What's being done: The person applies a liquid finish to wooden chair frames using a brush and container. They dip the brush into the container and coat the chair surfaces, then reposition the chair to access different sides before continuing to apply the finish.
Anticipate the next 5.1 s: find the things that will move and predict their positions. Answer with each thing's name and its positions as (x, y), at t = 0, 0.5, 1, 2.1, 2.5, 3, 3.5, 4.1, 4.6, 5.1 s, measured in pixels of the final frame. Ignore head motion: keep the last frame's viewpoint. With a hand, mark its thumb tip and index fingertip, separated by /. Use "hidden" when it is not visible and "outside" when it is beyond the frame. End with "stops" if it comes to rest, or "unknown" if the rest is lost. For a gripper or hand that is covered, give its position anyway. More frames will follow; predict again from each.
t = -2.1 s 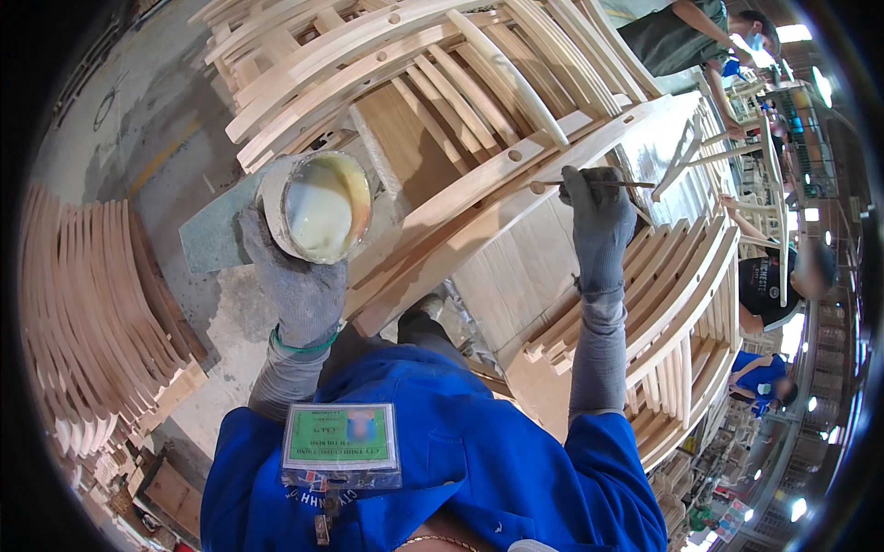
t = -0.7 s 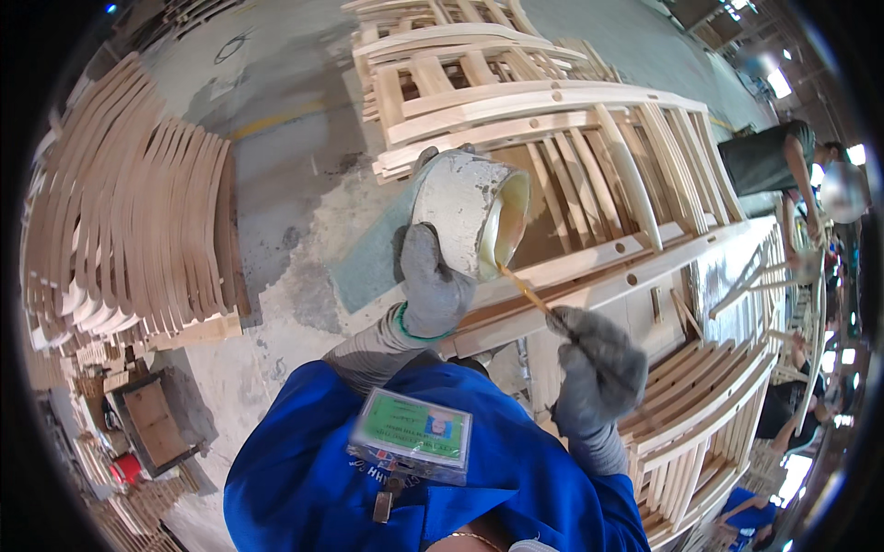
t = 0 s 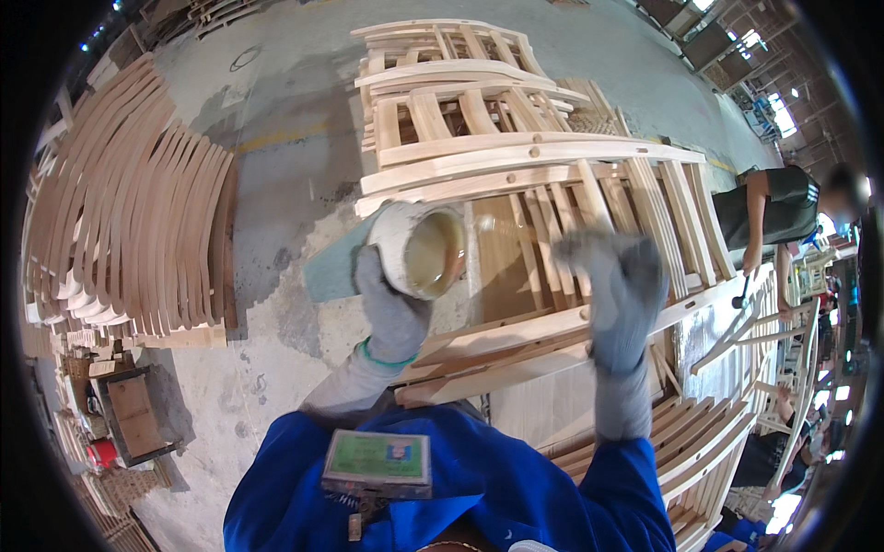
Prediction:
white glue cup with flat grey scraper: (417, 250) (389, 258) (388, 256) (513, 220) (490, 209) (469, 207) (438, 216) (433, 213) (433, 213) (451, 208)
thin wooden brush stick: (566, 244) (560, 115) (558, 109) (639, 263) (595, 275) (616, 261) (691, 152) (684, 149) (686, 155) (702, 165)
left hand: (353, 248)/(393, 214) (356, 262)/(360, 233) (333, 260)/(361, 226) (424, 208)/(501, 176) (398, 224)/(454, 167) (426, 216)/(443, 187) (417, 219)/(403, 188) (399, 212)/(405, 183) (395, 213)/(406, 186) (436, 211)/(410, 176)
right hand: (587, 254)/(589, 244) (549, 107)/(556, 113) (548, 114)/(554, 113) (645, 272)/(659, 249) (608, 280)/(626, 268) (650, 272)/(650, 261) (695, 140)/(689, 142) (685, 140)/(679, 144) (678, 146)/(677, 147) (697, 163)/(695, 160)

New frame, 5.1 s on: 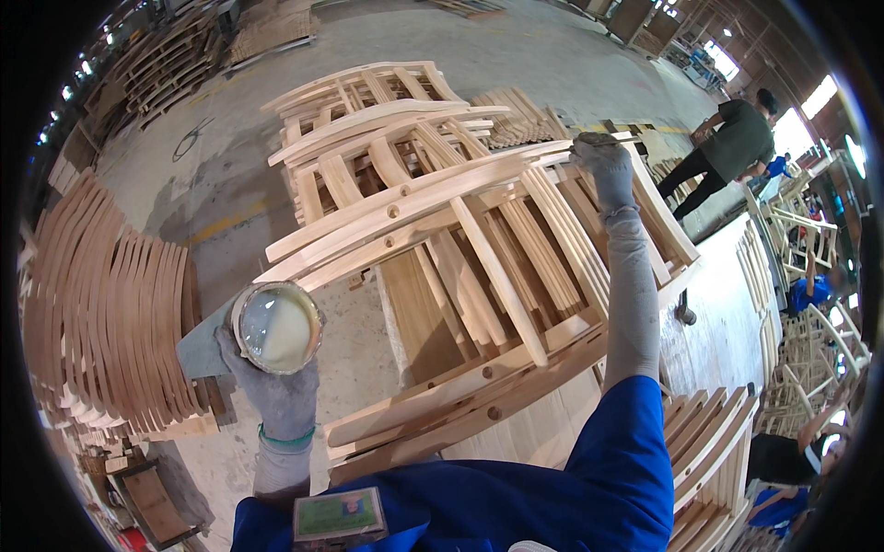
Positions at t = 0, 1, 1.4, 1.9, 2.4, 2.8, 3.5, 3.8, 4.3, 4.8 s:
white glue cup with flat grey scraper: (278, 327) (299, 390) (336, 398) (335, 361) (316, 359) (310, 359) (309, 358) (310, 362) (343, 386) (319, 529)
thin wooden brush stick: (586, 146) (410, 490) (432, 522) (695, 312) (653, 283) (649, 281) (654, 281) (653, 279) (655, 339) outside
left hand: (256, 340)/(240, 308) (329, 420)/(231, 376) (359, 420)/(274, 401) (359, 376)/(288, 349) (339, 374)/(267, 349) (332, 375)/(262, 349) (333, 369)/(280, 339) (332, 371)/(272, 352) (355, 407)/(310, 356) (274, 522)/(318, 487)
right hand: (577, 147)/(576, 144) (419, 507)/(426, 514) (433, 535)/(437, 519) (719, 305)/(712, 298) (650, 273)/(651, 281) (643, 282)/(644, 285) (646, 282)/(646, 283) (643, 286)/(644, 285) (685, 336)/(678, 332) outside

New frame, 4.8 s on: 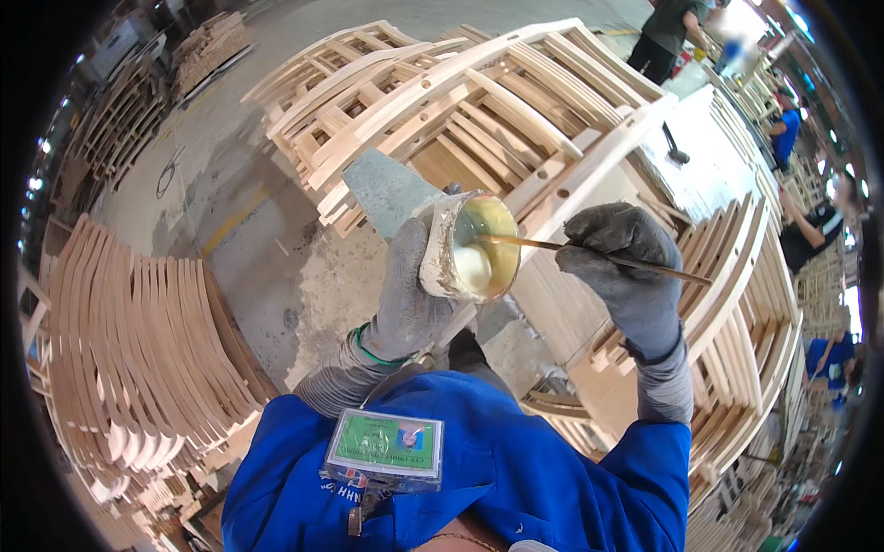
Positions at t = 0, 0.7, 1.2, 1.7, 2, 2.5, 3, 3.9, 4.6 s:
white glue cup with flat grey scraper: (470, 247) (501, 278) (599, 291) (638, 308) (653, 315) (670, 309) (642, 272) (648, 237) (634, 241)
thin wooden brush stick: (594, 257) (556, 402) (689, 418) (723, 403) (728, 412) (724, 422) (740, 400) (754, 338) (754, 338)
left hand: (420, 247)/(458, 197) (467, 259)/(506, 244) (582, 263)/(616, 265) (630, 290)/(647, 291) (648, 298)/(662, 297) (667, 287)/(679, 287) (632, 247)/(648, 246) (631, 208)/(655, 212) (615, 212)/(641, 213)
right hand: (563, 265)/(584, 247) (542, 400)/(559, 403) (679, 418)/(690, 408) (717, 406)/(723, 395) (722, 414)/(727, 402) (721, 424)/(725, 412) (743, 388)/(753, 378) (752, 322)/(749, 330) (754, 323)/(750, 330)

